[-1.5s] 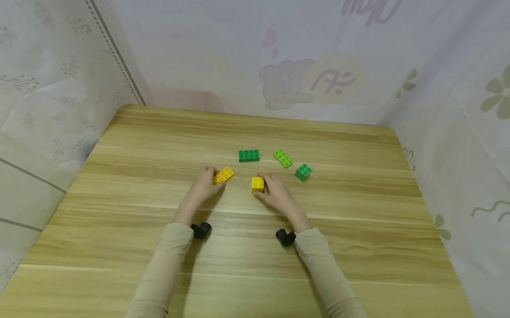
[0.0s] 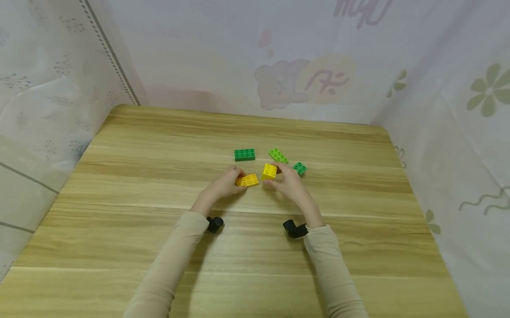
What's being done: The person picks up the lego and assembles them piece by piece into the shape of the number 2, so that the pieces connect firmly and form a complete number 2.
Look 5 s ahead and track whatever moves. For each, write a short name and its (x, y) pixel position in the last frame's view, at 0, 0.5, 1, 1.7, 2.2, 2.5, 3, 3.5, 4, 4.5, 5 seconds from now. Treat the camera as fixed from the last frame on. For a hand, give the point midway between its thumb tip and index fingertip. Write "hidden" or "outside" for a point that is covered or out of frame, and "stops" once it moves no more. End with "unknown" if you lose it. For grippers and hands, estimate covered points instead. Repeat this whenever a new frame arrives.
yellow square lego brick: (269, 172) (272, 168) (268, 165) (264, 164) (263, 166) (258, 167) (255, 168) (252, 170) (251, 172) stops
right hand: (261, 174) (264, 169) (261, 166) (257, 165) (254, 169) (250, 169) (246, 170) (244, 172) (243, 174) stops

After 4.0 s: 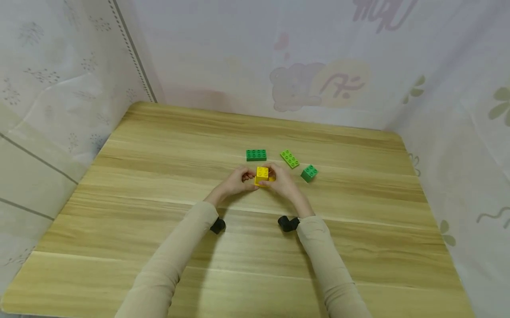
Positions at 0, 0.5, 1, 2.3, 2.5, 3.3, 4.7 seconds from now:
long dark green lego brick: (257, 155) (257, 155) (257, 155) (257, 155) (257, 155) (256, 155) (266, 126)
right hand: (254, 175) (254, 177) (253, 178) (261, 149) (259, 149) (249, 154) (261, 128)

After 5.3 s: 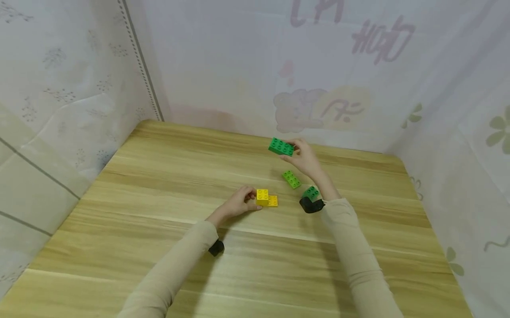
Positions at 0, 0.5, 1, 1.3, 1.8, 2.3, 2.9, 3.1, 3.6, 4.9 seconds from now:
long dark green lego brick: (281, 147) (280, 163) (277, 173) (274, 179) (272, 185) (271, 190) stops
right hand: (276, 149) (275, 164) (272, 174) (270, 180) (267, 188) (265, 192) (264, 194) (264, 194) stops

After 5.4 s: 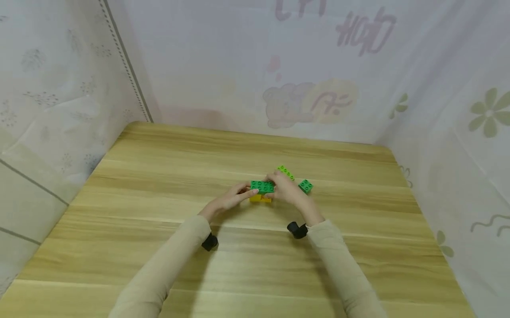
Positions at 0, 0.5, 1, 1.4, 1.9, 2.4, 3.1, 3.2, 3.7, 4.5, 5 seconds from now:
green square lego brick: (305, 186) (305, 186) (306, 185) (307, 184) (305, 169) (301, 159) (284, 151) (282, 152) (276, 170) (272, 175) (273, 177)
right hand: (257, 191) (296, 175) (298, 184) (299, 186) (297, 170) (292, 160) (276, 152) (274, 153) (267, 170) (263, 177) (263, 178)

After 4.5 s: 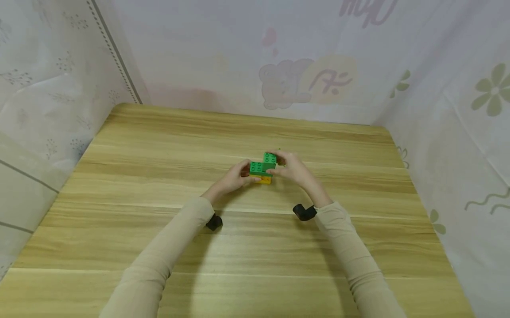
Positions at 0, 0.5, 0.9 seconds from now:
long dark green lego brick: (261, 169) (261, 169) (266, 184)
green square lego brick: (269, 161) (270, 163) (277, 176)
right hand: (260, 162) (260, 163) (267, 172)

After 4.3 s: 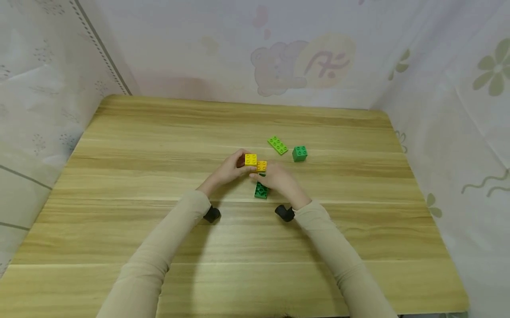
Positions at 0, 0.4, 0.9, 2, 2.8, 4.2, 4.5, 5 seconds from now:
long dark green lego brick: (262, 187) (270, 183) (279, 165) (269, 149) (256, 157) stops
right hand: (252, 174) (262, 166) (277, 158) (262, 150) (248, 158) (252, 162) stops

